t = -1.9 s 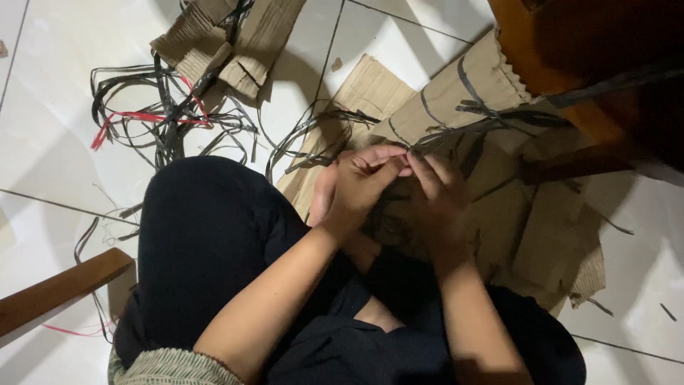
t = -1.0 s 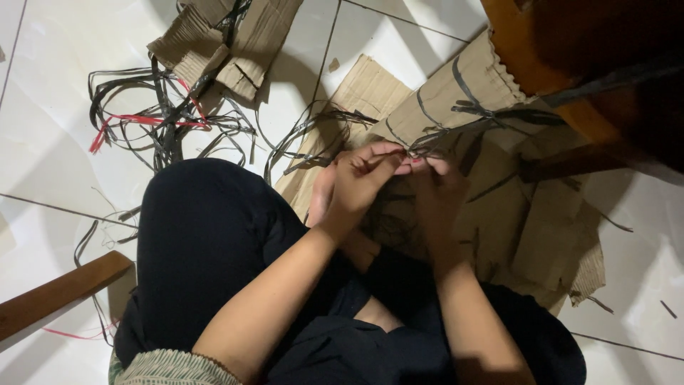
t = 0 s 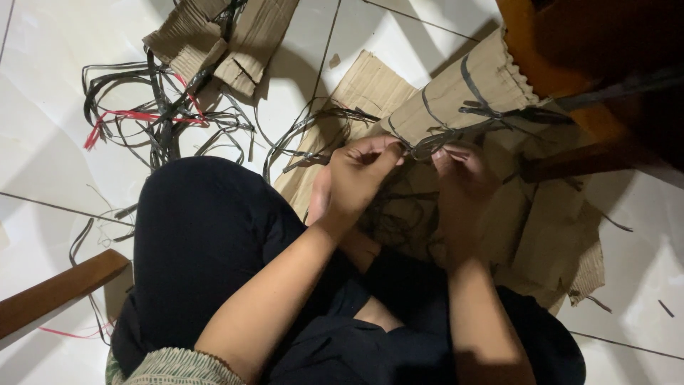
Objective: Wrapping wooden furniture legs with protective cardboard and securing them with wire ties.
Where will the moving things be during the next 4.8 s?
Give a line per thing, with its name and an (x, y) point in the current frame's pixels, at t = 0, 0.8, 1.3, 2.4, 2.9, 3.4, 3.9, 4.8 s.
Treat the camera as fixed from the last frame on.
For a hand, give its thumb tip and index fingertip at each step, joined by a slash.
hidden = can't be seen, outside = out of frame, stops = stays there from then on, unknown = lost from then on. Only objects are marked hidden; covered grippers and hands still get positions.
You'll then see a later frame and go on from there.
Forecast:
black plastic tie: hidden hidden (384, 185) (410, 171) (423, 166) (396, 114) (384, 121) (392, 164)
left hand: (405, 150)/(405, 143) (375, 177)/(378, 178) (351, 187)/(344, 151) (390, 137)/(398, 137) (342, 115)/(347, 112) (382, 129)/(394, 92) (379, 130)/(387, 100) (375, 168)/(372, 166)
right hand: (435, 149)/(441, 149) (440, 176)/(441, 173) (405, 163)/(420, 174) (436, 185)/(437, 175) (497, 177)/(492, 180) (439, 129)/(438, 125) (410, 147)/(408, 137) (406, 158)/(411, 155)

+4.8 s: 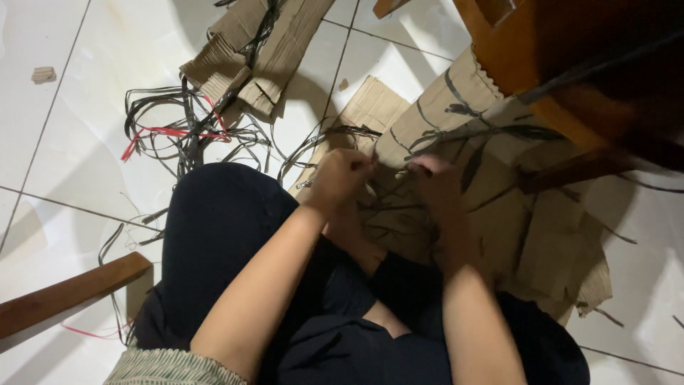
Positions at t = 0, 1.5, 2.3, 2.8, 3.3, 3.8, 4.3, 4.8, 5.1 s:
black plastic tie: (390, 168) (388, 193) (398, 173) (395, 169) (395, 164) (394, 159) (389, 155) (386, 159) (394, 160)
left hand: (374, 171)/(371, 169) (380, 196)/(373, 183) (394, 174)/(387, 170) (398, 169)/(391, 166) (398, 161)/(396, 158) (395, 166)/(391, 160) (357, 128)/(371, 134) (329, 127)/(340, 132) (338, 125)/(347, 136)
right hand: (404, 164)/(409, 162) (393, 194)/(398, 198) (404, 175)/(409, 177) (399, 169)/(404, 171) (399, 166)/(407, 168) (404, 166)/(413, 172) (409, 174)/(412, 170) (394, 198)/(389, 190) (415, 175)/(414, 166)

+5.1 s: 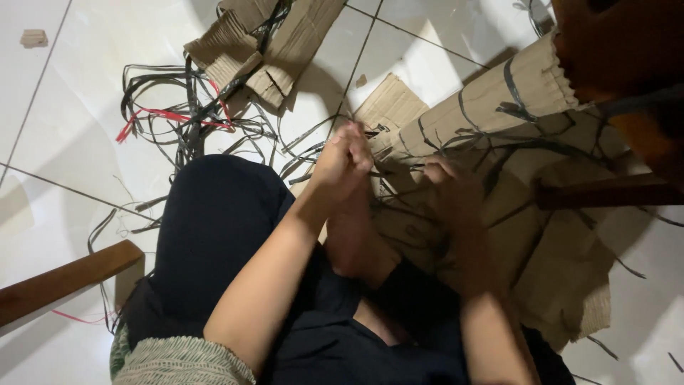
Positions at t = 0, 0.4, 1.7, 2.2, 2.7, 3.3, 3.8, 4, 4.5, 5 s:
left hand: (350, 122)/(358, 134) (400, 162)/(402, 163) (397, 160)/(400, 155) (404, 160)/(403, 155) (403, 164)/(401, 159) (403, 174)/(399, 164) (404, 166)/(400, 161) (406, 173)/(401, 166) (398, 166)/(398, 165) (387, 141)/(384, 156)
right hand: (423, 179)/(424, 169) (421, 177)/(418, 170) (397, 179)/(400, 172) (404, 168)/(407, 167) (402, 164)/(408, 163) (395, 164)/(407, 160) (404, 170)/(416, 163) (410, 175)/(409, 163) (394, 173)/(391, 178) (434, 166)/(432, 178)

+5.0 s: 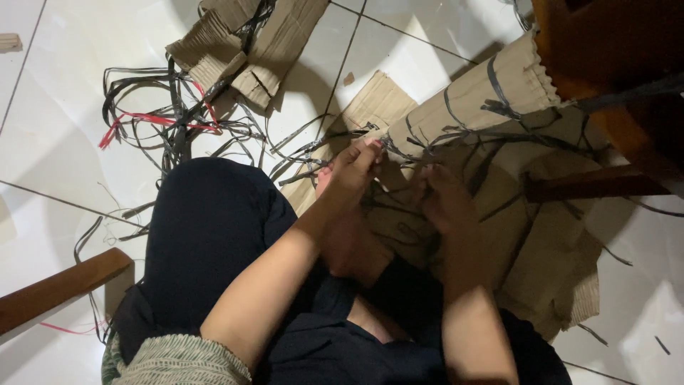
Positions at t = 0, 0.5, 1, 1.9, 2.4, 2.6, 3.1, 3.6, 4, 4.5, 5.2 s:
wooden chair with bare round seat: (62, 289) (62, 289) (62, 289) outside outside outside outside outside (221, 359) stops
left hand: (382, 142)/(379, 157) (371, 166)/(370, 158) (284, 317)/(294, 305) (77, 311)/(42, 300) (104, 289)/(69, 282) (96, 295)/(56, 289) (72, 293)/outside (116, 310)/(6, 306) (354, 295)/(367, 256) (362, 269)/(347, 253) (346, 252)/(352, 243)
right hand: (429, 166)/(427, 178) (406, 184)/(414, 181) (324, 226)/(320, 217) outside (46, 244)/(28, 205) (130, 208)/(120, 183) (82, 247)/(72, 218) (201, 295)/(186, 277) (387, 275)/(397, 257) (403, 259)/(404, 246) (599, 189)/(569, 186)

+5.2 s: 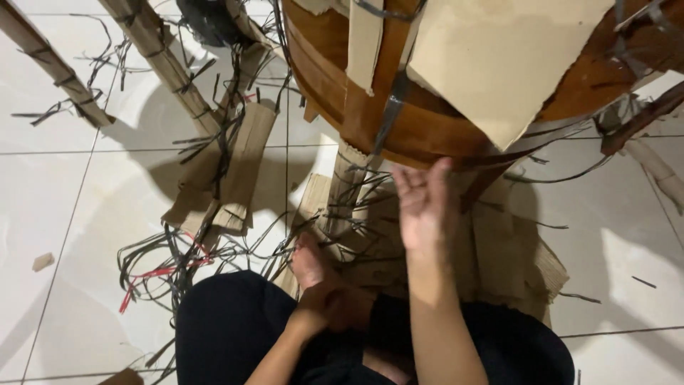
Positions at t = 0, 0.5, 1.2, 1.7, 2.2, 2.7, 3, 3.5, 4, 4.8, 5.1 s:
wooden chair with cardboard-covered seat: (470, 64) (445, 50) (357, 55) (355, 55) (354, 54) (349, 60) (360, 61) (341, 53) (352, 58) (343, 46) (274, 91)
left hand: (336, 301)/(340, 291) (327, 306)/(336, 287) (432, 187)/(420, 159) (403, 152)/(421, 150) (332, 155)/(288, 136) (322, 163)/(250, 135) (307, 164)/(250, 141) (309, 237)/(307, 222) (349, 232)/(333, 215) (314, 211)/(307, 202) (283, 255)/(281, 236)
right hand: (447, 168)/(425, 175) (496, 177)/(518, 166) (442, 177)/(445, 168) (435, 183)/(452, 180) (373, 210)/(399, 196) (341, 218)/(370, 196) (347, 223)/(377, 197) (358, 218)/(366, 197) (348, 215)/(356, 200) (310, 209)/(323, 195) (334, 230)/(334, 226)

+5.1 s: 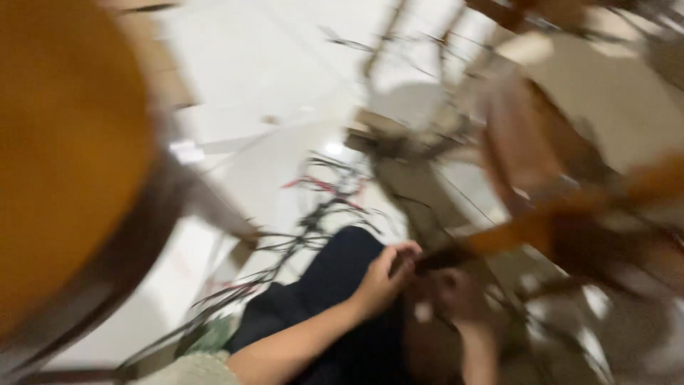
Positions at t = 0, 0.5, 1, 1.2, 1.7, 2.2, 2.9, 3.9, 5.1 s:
wooden chair with cardboard-covered seat: (598, 171) (226, 157) stops
wooden chair with bare round seat: (64, 171) (113, 143) (107, 148) (89, 149) (32, 143) (41, 128) (37, 133) (65, 117) (250, 207)
left hand: (411, 266)/(415, 250) (110, 343)/(121, 286) (191, 299)/(198, 284) (207, 284)/(219, 278) (225, 253)/(225, 249) (249, 198)/(249, 198) (220, 292)/(208, 289) (227, 239)/(217, 217) outside
right hand: (436, 285)/(434, 281) (203, 326)/(187, 318) (196, 304)/(161, 310) (208, 303)/(177, 293) (271, 288)/(256, 258) (285, 277)/(279, 253) (275, 278)/(268, 260) (255, 275)/(230, 234) outside

